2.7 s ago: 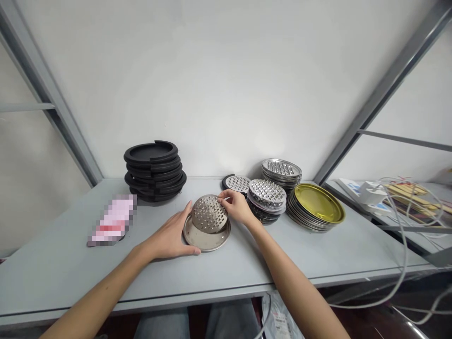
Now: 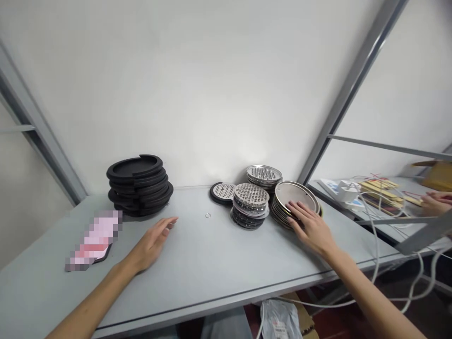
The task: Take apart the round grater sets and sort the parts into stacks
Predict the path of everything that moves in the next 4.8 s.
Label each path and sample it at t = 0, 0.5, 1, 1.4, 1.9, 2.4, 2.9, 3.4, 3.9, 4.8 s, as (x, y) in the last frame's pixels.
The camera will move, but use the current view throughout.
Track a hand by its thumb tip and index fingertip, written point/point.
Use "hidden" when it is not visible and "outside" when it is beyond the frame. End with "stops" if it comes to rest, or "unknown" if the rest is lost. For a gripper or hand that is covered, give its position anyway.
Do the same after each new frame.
black round holder: (222, 194) (222, 194) (222, 194) (222, 194) (222, 194) (222, 192) (203, 183) (190, 205) (200, 209) (201, 203)
rimmed perforated steel lid: (225, 190) (225, 190) (225, 190) (225, 190) (225, 190) (225, 189) (204, 180) (179, 199) (177, 211) (186, 231)
left hand: (169, 228)/(177, 220) (171, 228)/(180, 226) (164, 228)/(170, 226) (144, 172)/(143, 167) (160, 189)/(162, 182) (180, 233)/(186, 232) (172, 221)/(172, 208) (169, 220)/(172, 209) (161, 219)/(158, 214) (177, 256)/(183, 239)
right hand: (290, 219)/(286, 207) (286, 200)/(282, 198) (209, 217)/(208, 221) (210, 216)/(208, 217) (208, 215)/(205, 211) (215, 198)/(217, 191) (210, 189)/(208, 185) (213, 201)/(205, 194) (214, 209)/(213, 197) (212, 206)/(215, 198)

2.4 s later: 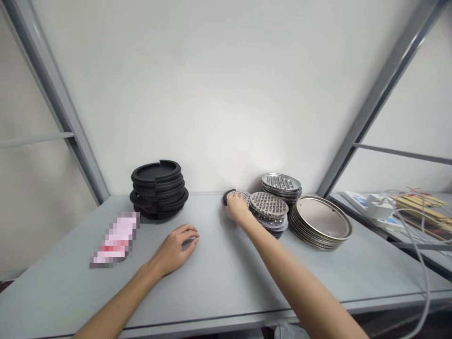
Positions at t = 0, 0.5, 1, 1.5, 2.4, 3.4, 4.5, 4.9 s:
black round holder: (237, 200) (219, 190) (207, 212) (216, 217) (218, 210) (143, 161) (155, 168) (156, 169)
rimmed perforated steel lid: (240, 197) (220, 187) (196, 205) (195, 217) (201, 238) stops
left hand: (195, 239)/(201, 240) (188, 227)/(189, 213) (186, 226)/(189, 215) (179, 224)/(176, 219) (193, 264)/(198, 246) (133, 177)/(139, 166) (148, 176)/(135, 159) (195, 263)/(197, 221)
right hand: (230, 205)/(232, 198) (226, 196)/(223, 192) (230, 210)/(221, 201) (231, 218)/(229, 205) (229, 215)/(232, 207) (212, 226)/(208, 225) (172, 181)/(175, 166) (210, 233)/(209, 214)

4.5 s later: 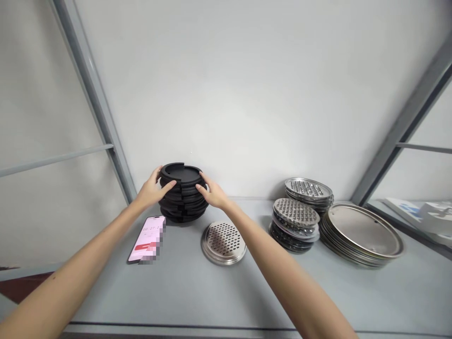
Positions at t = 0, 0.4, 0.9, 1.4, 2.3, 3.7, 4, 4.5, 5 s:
rimmed perforated steel lid: (224, 240) (225, 240) (228, 237) (232, 221) (237, 214) (309, 184) stops
greenish round metal tray: hidden hidden hidden (228, 242) (228, 242) (228, 240) (225, 241) (232, 248) (235, 253)
left hand: (175, 181)/(163, 165) (221, 267)/(221, 225) (228, 255)/(224, 224) (216, 233)/(219, 217) (203, 213)/(214, 223) (224, 258)/(224, 232) (218, 259)/(219, 229) (223, 265)/(227, 238) (226, 264)/(226, 232)
right hand: (197, 185)/(198, 171) (235, 238)/(232, 218) (239, 258)/(234, 226) (252, 224)/(246, 219) (250, 231)/(244, 228) (250, 219)/(241, 214) (251, 229)/(241, 225) (247, 225)/(243, 223) (242, 231)/(240, 231)

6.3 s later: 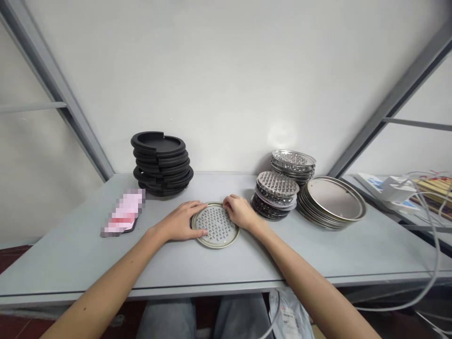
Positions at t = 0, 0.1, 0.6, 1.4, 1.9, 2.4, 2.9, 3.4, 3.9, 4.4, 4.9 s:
pale perforated grater disc: (215, 225) (215, 225) (215, 225) (211, 221) (212, 217) (222, 182) (280, 177) (278, 180) stops
greenish round metal tray: (215, 226) (215, 226) (213, 226) (211, 221) (212, 220) (210, 221) (209, 219) (209, 219) (209, 214) (340, 183) (333, 193)
left hand: (206, 234)/(207, 205) (206, 234)/(206, 203) (203, 234)/(206, 206) (201, 244)/(205, 198) (199, 245)/(203, 196) (197, 242)/(199, 196) (195, 239)/(199, 197) (197, 239)/(200, 198) (195, 211)/(198, 197) (193, 204)/(200, 203) (193, 203)/(199, 205)
right hand: (227, 206)/(224, 208) (228, 205)/(225, 207) (229, 201)/(227, 199) (220, 204)/(217, 209) (221, 199)/(217, 199) (240, 169)/(236, 168) (297, 169)/(295, 168) (296, 171)/(288, 167) (217, 227)/(205, 222) (336, 195)/(330, 183) (329, 187)/(329, 184)

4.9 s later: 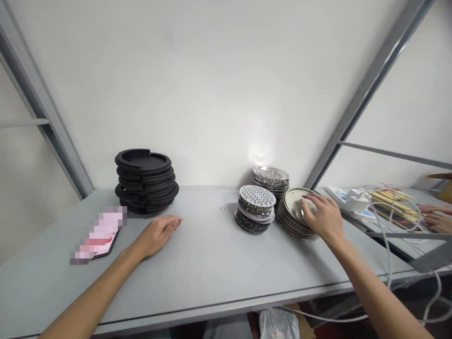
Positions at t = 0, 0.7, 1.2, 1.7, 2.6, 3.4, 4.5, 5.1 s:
pale perforated grater disc: (257, 196) (257, 196) (257, 196) (257, 196) (256, 195) (244, 184) (238, 178) (238, 178)
greenish round metal tray: (304, 206) (306, 207) (307, 208) (307, 208) (307, 208) (307, 208) (306, 208) (287, 222)
stack of perforated discs: (255, 213) (255, 213) (255, 213) (255, 213) (255, 212) (242, 200) (237, 191) (237, 191)
stack of round metal trays: (299, 218) (299, 218) (299, 218) (299, 218) (299, 218) (299, 218) (302, 216) (284, 230)
left hand: (177, 221)/(183, 222) (182, 224)/(185, 226) (181, 227)/(184, 228) (180, 226)/(184, 229) (201, 227)/(202, 218) (184, 220)/(187, 216) (175, 221)/(182, 216) (175, 222)/(183, 211)
right hand: (300, 201)/(301, 198) (288, 202)/(293, 190) (293, 202)/(293, 196) (229, 229)/(221, 224) (253, 231)/(267, 213) (240, 216)/(250, 206) (323, 210)/(323, 208) (296, 227)/(293, 221)

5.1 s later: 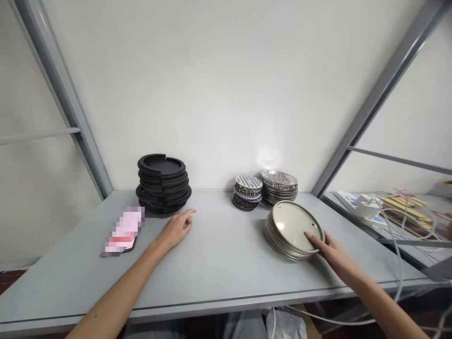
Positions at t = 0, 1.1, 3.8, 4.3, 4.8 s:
greenish round metal tray: (297, 226) (212, 187) stops
stack of round metal trays: (294, 234) (212, 195) stops
left hand: (189, 223)/(196, 212) (186, 221)/(190, 220) (214, 264)/(225, 264) (194, 218)/(198, 219) (197, 217)/(202, 218)
right hand: (306, 232)/(303, 225) (222, 194)/(231, 196) (279, 219)/(290, 210) (233, 220)/(231, 222) (231, 215)/(227, 216)

